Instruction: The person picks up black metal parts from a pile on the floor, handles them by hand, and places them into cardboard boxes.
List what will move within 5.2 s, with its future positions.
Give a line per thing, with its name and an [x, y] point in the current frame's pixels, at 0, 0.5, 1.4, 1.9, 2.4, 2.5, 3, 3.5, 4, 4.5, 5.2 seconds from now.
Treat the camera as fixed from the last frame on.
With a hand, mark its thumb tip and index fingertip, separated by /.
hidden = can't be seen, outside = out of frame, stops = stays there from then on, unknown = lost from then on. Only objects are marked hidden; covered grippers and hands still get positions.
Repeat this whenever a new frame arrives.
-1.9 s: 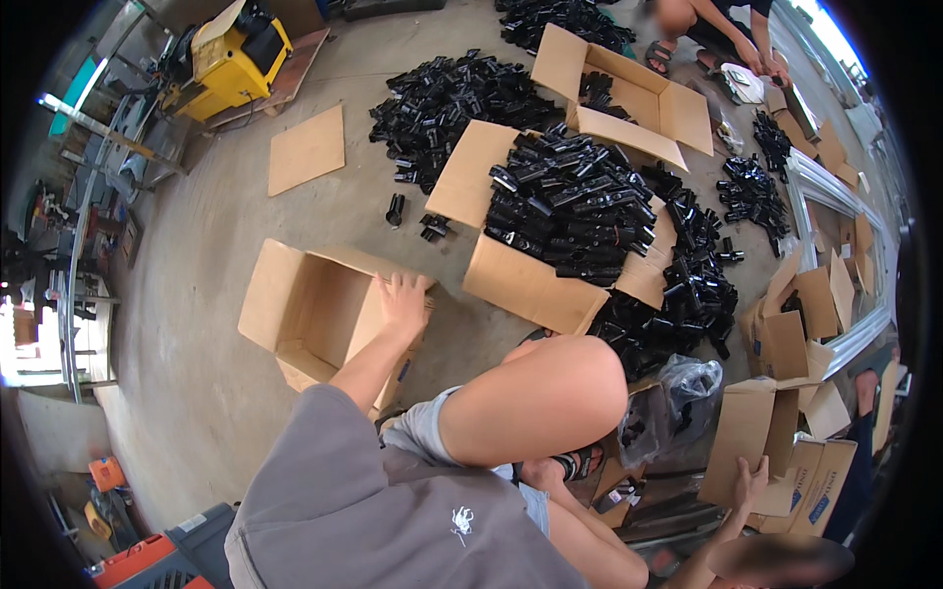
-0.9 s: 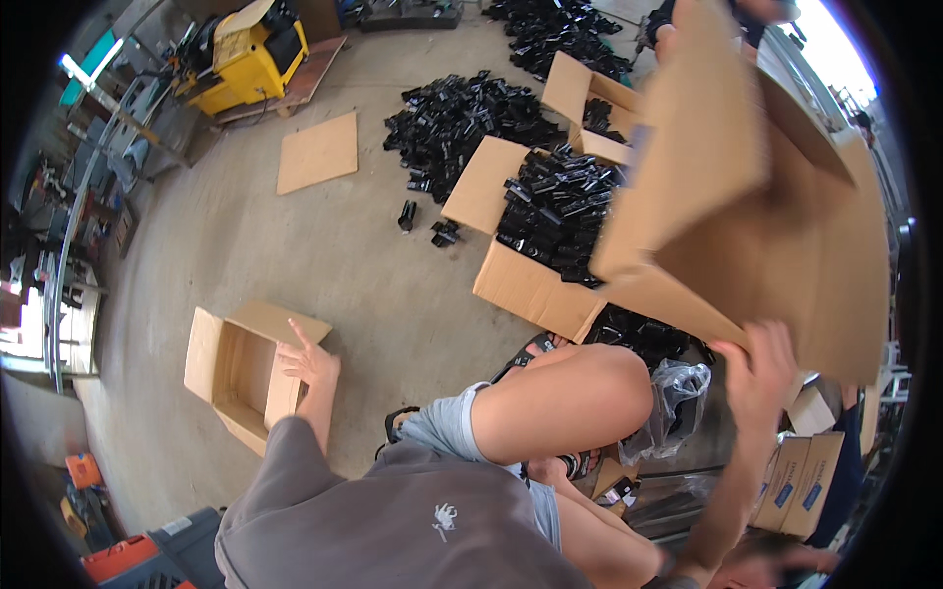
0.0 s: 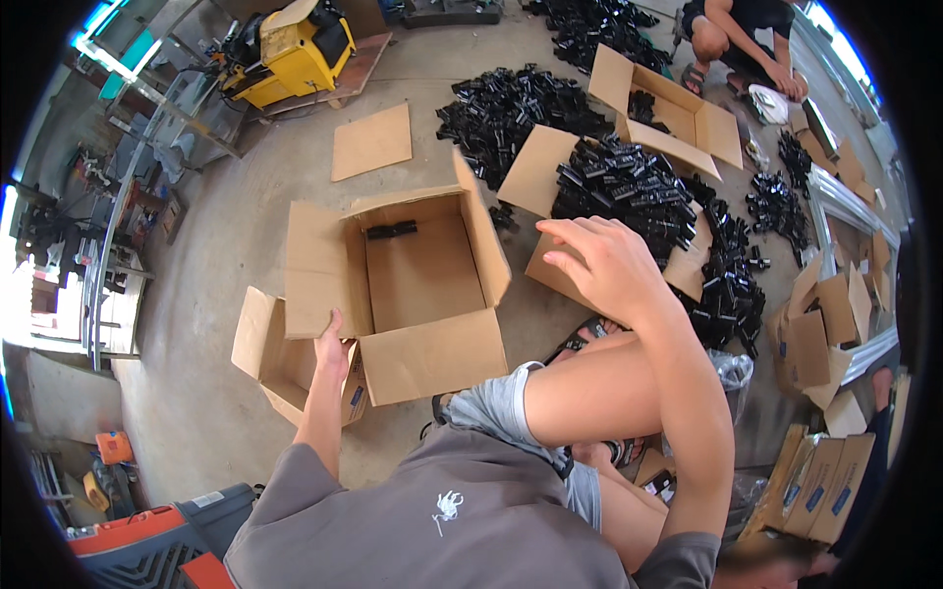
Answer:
large open cardboard box with white label: [408, 280] [413, 270] [492, 275] [492, 275] [492, 275] [492, 275] [492, 275] [420, 280] [421, 276] [430, 274] [448, 274]
single black metal part: [390, 231] hidden hidden [402, 246] [630, 405] [607, 398] [608, 402] hidden hidden hidden hidden
left hand: [336, 311]/[332, 306] [373, 321]/[380, 333] [403, 275]/[399, 263] [392, 247]/[397, 250] [653, 392]/[672, 384] [666, 397]/[687, 387] [664, 288]/[674, 271] [449, 237]/[438, 237] [502, 266]/[452, 271] [505, 275]/[483, 267] [452, 217]/[438, 194]
right hand: [554, 260]/[549, 233] [627, 287]/[629, 260] [734, 411]/[729, 403] [723, 409]/[718, 399] [675, 409]/[660, 390] [647, 420]/[637, 407] [615, 415]/[604, 408] [610, 406]/[604, 401] [615, 405]/[606, 402] [611, 400]/[603, 398] [607, 402]/[601, 401]

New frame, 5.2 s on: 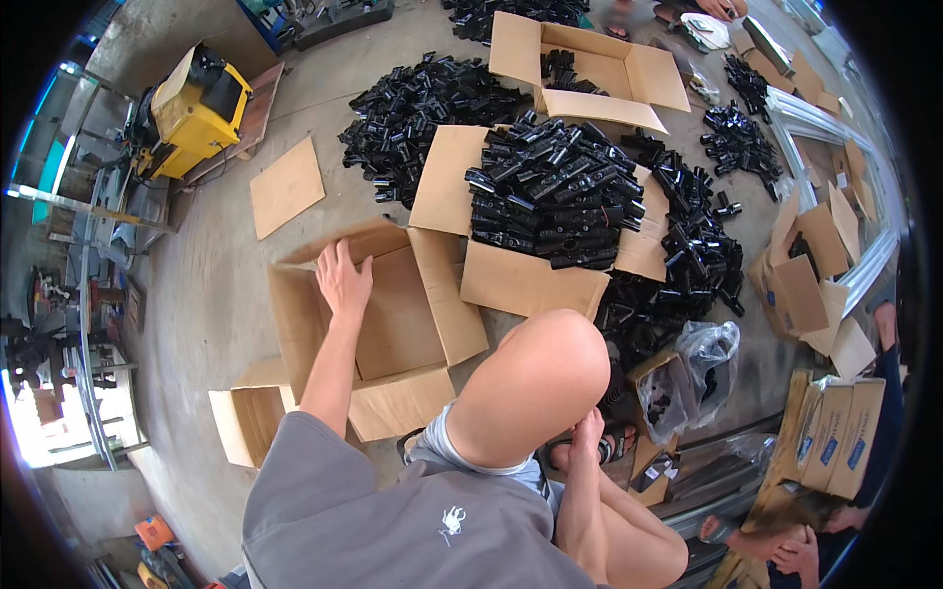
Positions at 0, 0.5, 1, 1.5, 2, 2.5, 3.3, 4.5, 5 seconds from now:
large open cardboard box with white label: [376, 324] [378, 309] stops
handful of black metal parts: hidden hidden hidden hidden [518, 141] [557, 137] [356, 292] [399, 260] [399, 260]
left hand: [367, 260]/[344, 241] [374, 229]/[379, 221] [381, 233]/[387, 223] [538, 164]/[521, 133] [515, 155]/[505, 145] [571, 159]/[542, 143] [357, 290]/[361, 287] [599, 200]/[559, 147] [589, 184]/[568, 157]
right hand: [585, 401]/[578, 400] [584, 402]/[578, 402] [574, 399]/[570, 400] [576, 402]/[571, 401] [572, 395]/[568, 394] [576, 396]/[571, 395] [561, 403]/[561, 403] [566, 391]/[562, 390] [565, 390]/[560, 389]

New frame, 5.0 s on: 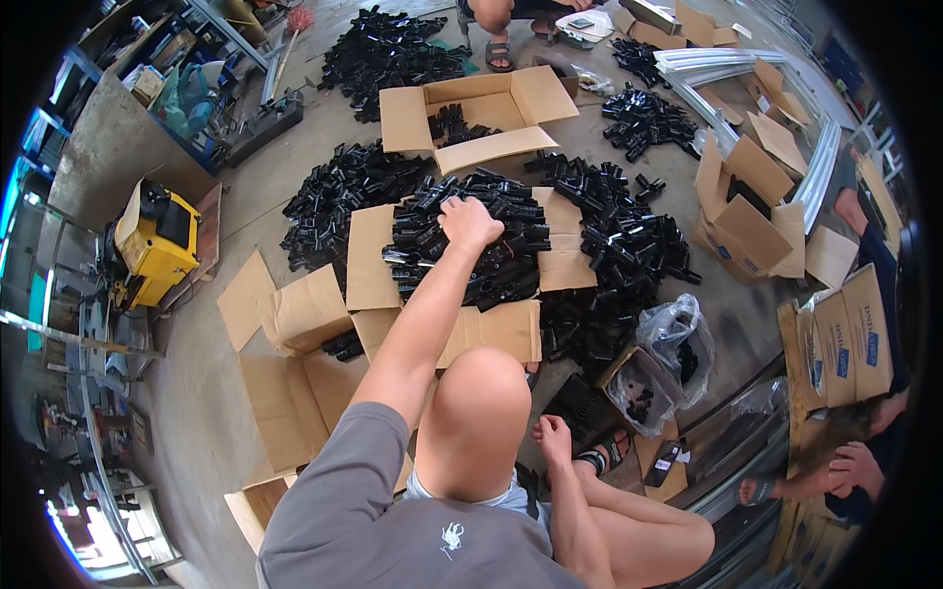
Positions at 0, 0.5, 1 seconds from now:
handful of black metal parts: [471, 211] [470, 198] [316, 356]
left hand: [490, 225]/[466, 207] [486, 209]/[468, 199] [292, 354]/[312, 341]

